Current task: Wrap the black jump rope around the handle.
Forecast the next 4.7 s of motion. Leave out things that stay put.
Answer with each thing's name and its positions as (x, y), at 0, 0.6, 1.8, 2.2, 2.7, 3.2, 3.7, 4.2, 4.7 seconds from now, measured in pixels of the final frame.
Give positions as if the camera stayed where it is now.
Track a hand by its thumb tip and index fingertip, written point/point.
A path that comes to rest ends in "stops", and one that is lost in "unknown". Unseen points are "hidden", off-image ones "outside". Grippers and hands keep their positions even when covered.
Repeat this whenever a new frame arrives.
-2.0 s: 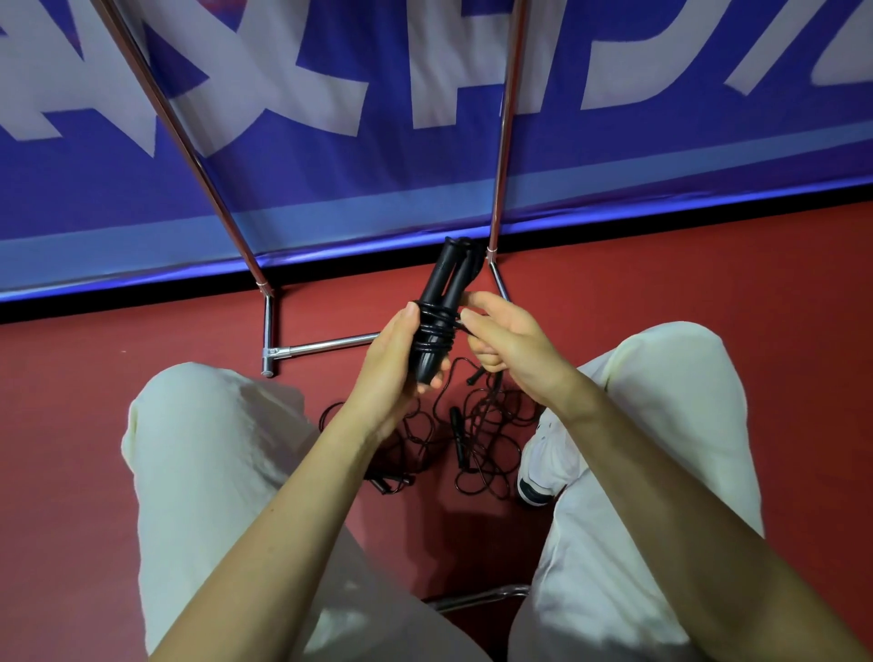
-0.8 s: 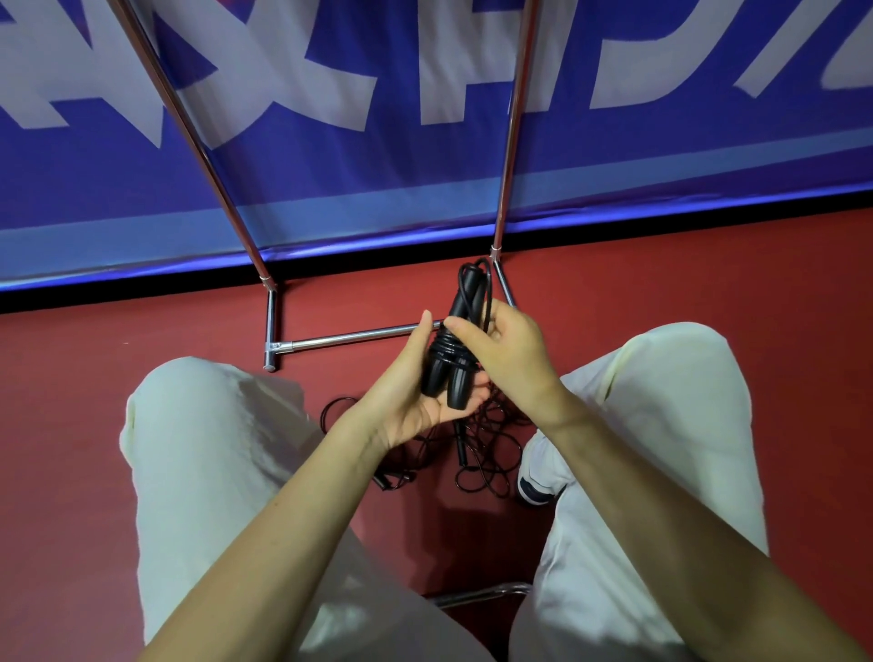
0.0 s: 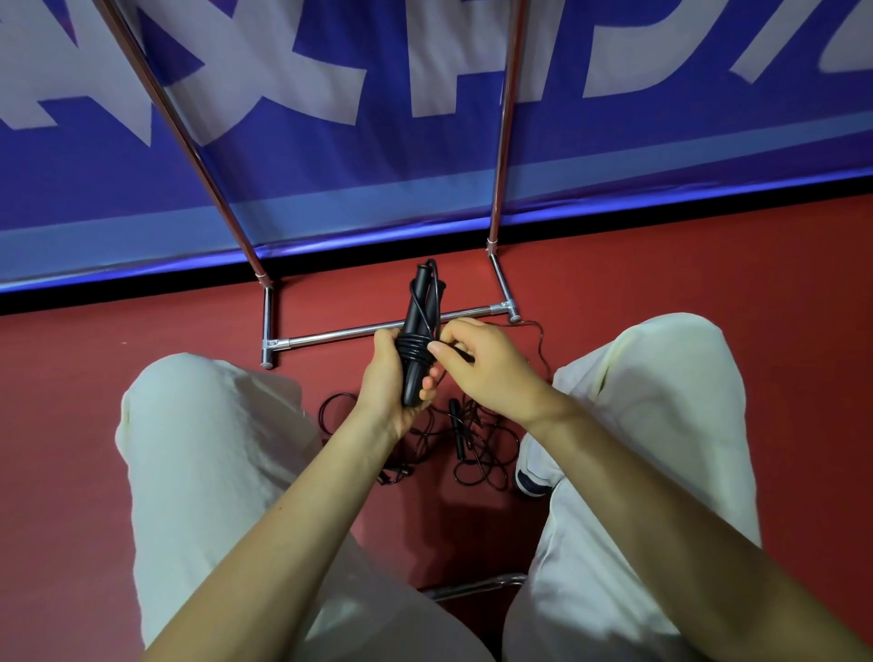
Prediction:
black jump rope with two handles: (419, 336) (424, 307) (442, 338) (429, 332) (405, 325) (415, 325) (403, 319) (422, 323) (435, 330)
left hand: (399, 332)/(435, 345) (384, 304)/(413, 322) (412, 325)/(460, 364) (407, 309)/(451, 340) (391, 304)/(424, 326) (399, 317)/(423, 328) (387, 308)/(401, 325) (407, 302)/(456, 329) (413, 308)/(441, 335)
right hand: (433, 346)/(447, 361) (433, 331)/(439, 343) (435, 336)/(456, 344) (435, 329)/(440, 339) (429, 339)/(426, 347) (426, 348)/(436, 357) (445, 332)/(445, 345) (436, 335)/(421, 321) (429, 333)/(459, 340)

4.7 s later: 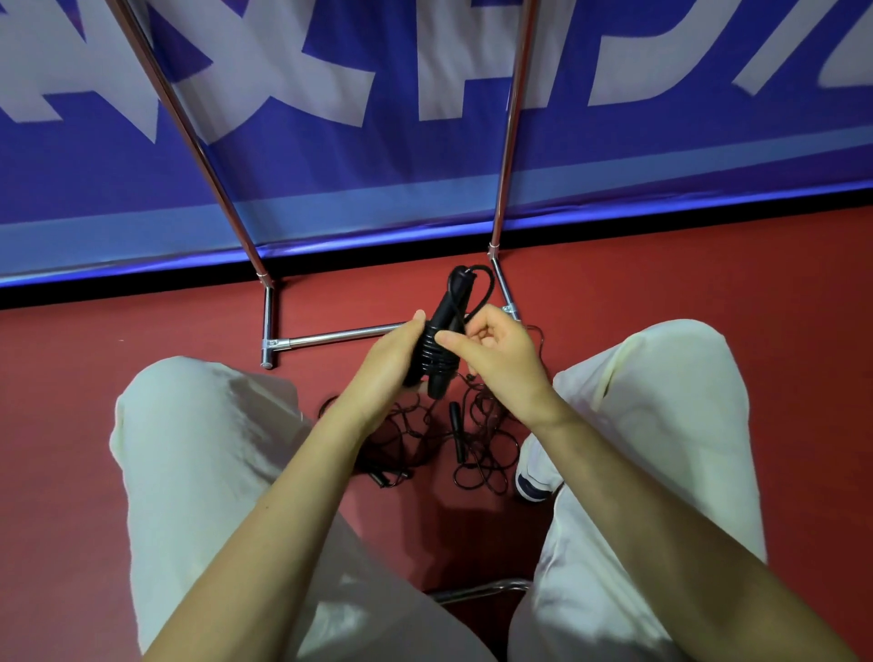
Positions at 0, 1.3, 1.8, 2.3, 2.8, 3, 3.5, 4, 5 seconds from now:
black jump rope with two handles: (445, 333) (428, 332) (431, 351) (435, 343) (415, 328) (420, 326) (447, 345) (430, 342) (432, 342)
left hand: (423, 311)/(449, 338) (417, 311)/(470, 352) (432, 330)/(461, 379) (415, 317)/(446, 350) (390, 313)/(417, 339) (394, 307)/(431, 329) (421, 313)/(478, 380) (415, 304)/(464, 340) (419, 303)/(466, 376)
right hand: (438, 336)/(469, 344) (449, 314)/(431, 311) (440, 336)/(433, 344) (438, 330)/(447, 348) (453, 335)/(438, 348) (443, 320)/(447, 330) (448, 324)/(459, 324) (437, 344)/(446, 317) (455, 317)/(431, 315)

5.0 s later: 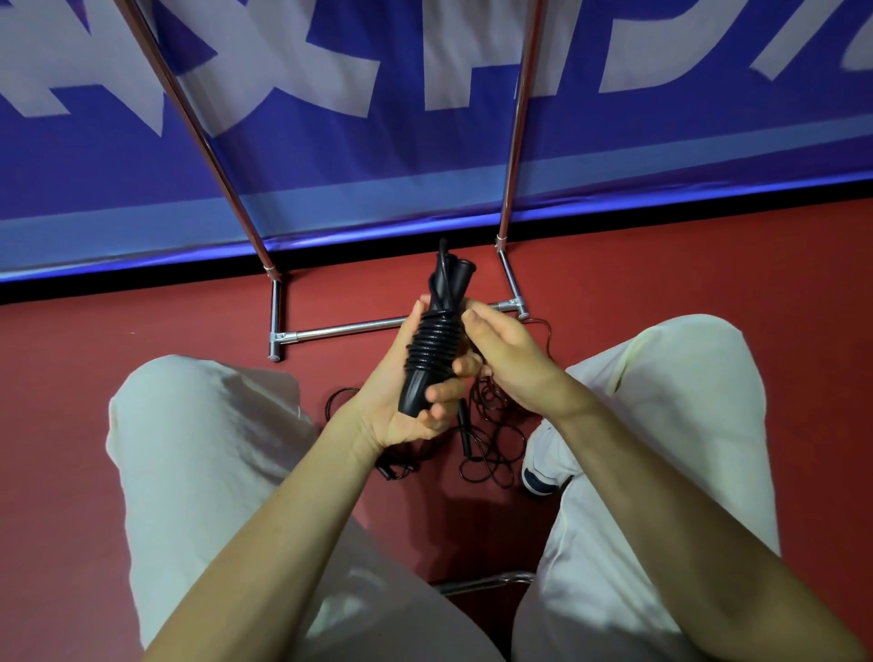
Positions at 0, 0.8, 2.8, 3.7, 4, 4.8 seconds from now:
black jump rope with two handles: (436, 336) (447, 351) (432, 357) (430, 363) (434, 364) (414, 345)
left hand: (423, 296)/(470, 370) (429, 307)/(467, 346) (416, 319)/(442, 339) (414, 299)/(465, 367) (412, 312)/(458, 364) (401, 305)/(421, 341)
right hand: (459, 310)/(436, 309) (444, 319)/(451, 330) (445, 336)/(446, 310) (452, 342)/(437, 335) (440, 340)/(440, 337) (459, 346)/(455, 358)

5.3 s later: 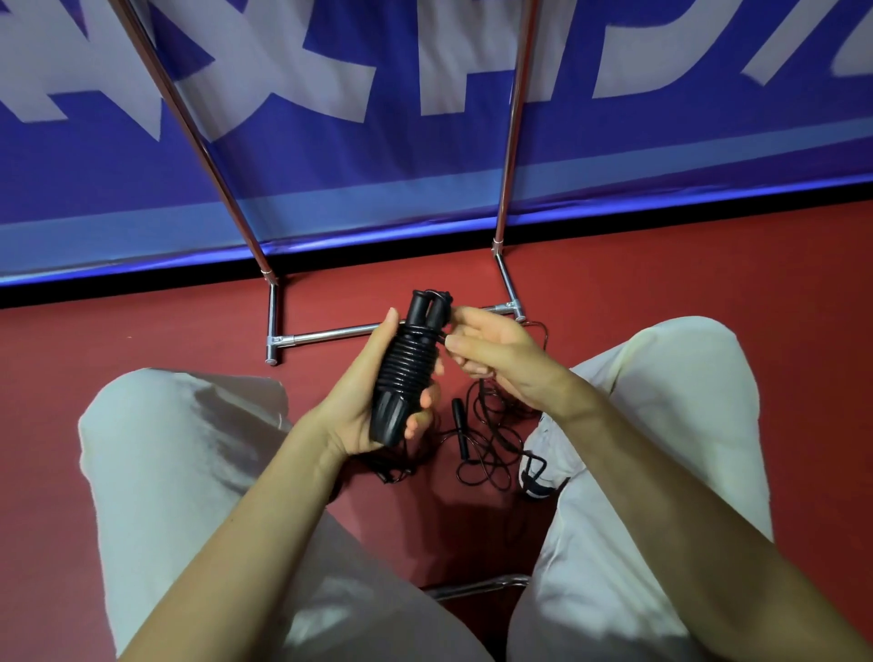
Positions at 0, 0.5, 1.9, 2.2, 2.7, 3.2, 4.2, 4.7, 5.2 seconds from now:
black jump rope with two handles: (408, 367) (439, 370) (393, 364) (415, 374) (437, 370) (439, 355) (427, 365) (438, 365) (423, 357)
left hand: (401, 305)/(445, 373) (419, 324)/(461, 365) (399, 321)/(410, 346) (414, 315)/(452, 370) (434, 308)/(482, 359) (418, 310)/(462, 359) (435, 317)/(456, 374) (407, 299)/(480, 371) (400, 315)/(437, 353)
right hand: (445, 340)/(427, 323) (453, 340)/(457, 337) (440, 352)/(439, 364) (443, 336)/(454, 347) (456, 332)/(444, 340) (460, 318)/(461, 327) (459, 329)/(461, 341) (460, 324)/(453, 320) (447, 321)/(452, 335)

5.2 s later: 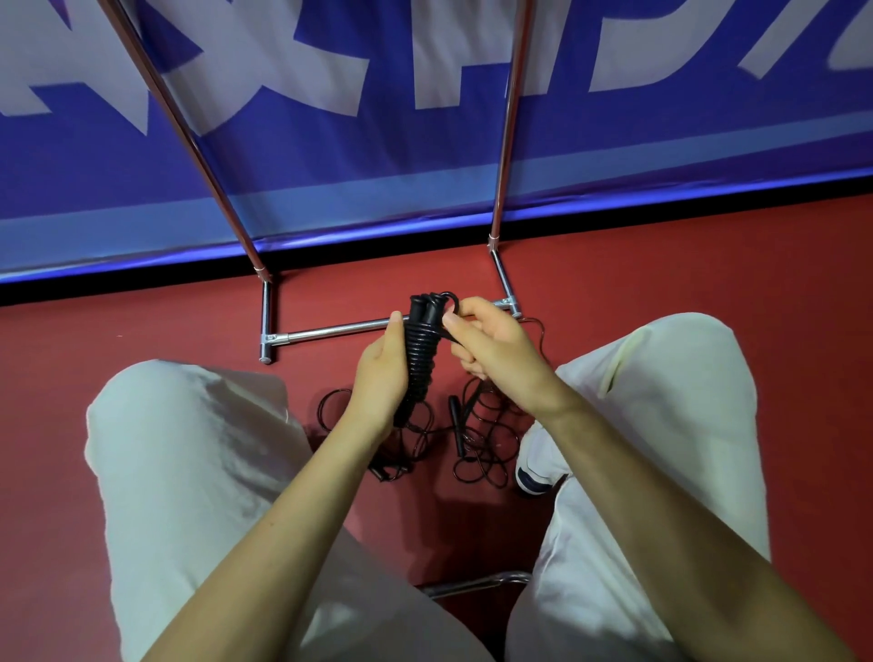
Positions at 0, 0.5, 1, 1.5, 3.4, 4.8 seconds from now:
black jump rope with two handles: (419, 356) (425, 359) (442, 377) (392, 351) (422, 367) (447, 375)
left hand: (395, 313)/(433, 352) (416, 304)/(455, 349) (420, 315)/(469, 349) (371, 305)/(413, 342) (427, 301)/(465, 353) (432, 304)/(484, 363)
right hand: (443, 319)/(448, 334) (452, 321)/(460, 331) (431, 343)/(449, 344) (463, 322)/(450, 339) (455, 312)/(443, 303) (452, 320)/(470, 328)

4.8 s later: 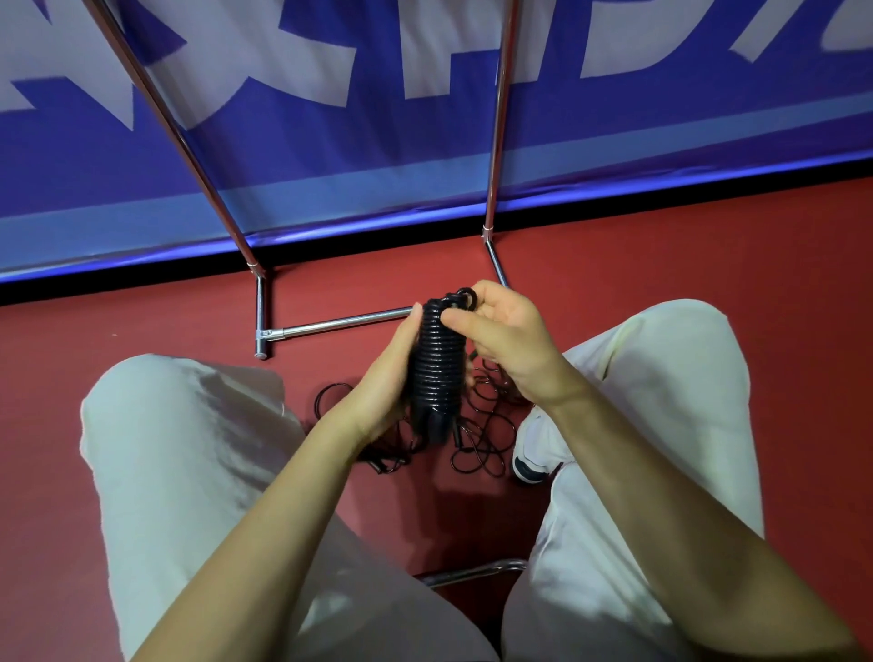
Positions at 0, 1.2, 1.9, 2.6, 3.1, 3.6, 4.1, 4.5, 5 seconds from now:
black jump rope with two handles: (438, 364) (424, 373) (421, 355) (431, 375) (428, 373) (406, 391) (401, 396) (403, 395) (410, 385)
left hand: (422, 294)/(475, 351) (434, 300)/(489, 388) (412, 297)/(426, 338) (433, 321)/(434, 371) (430, 329)/(423, 367) (423, 349)/(426, 385) (409, 335)/(424, 396) (413, 333)/(437, 381) (420, 321)/(437, 373)
right hand: (442, 309)/(460, 316) (441, 309)/(437, 315) (462, 297)/(441, 290) (462, 294)/(431, 293) (454, 311)/(431, 298) (434, 328)/(409, 336) (436, 328)/(411, 329) (431, 324)/(420, 339) (428, 324)/(430, 334)

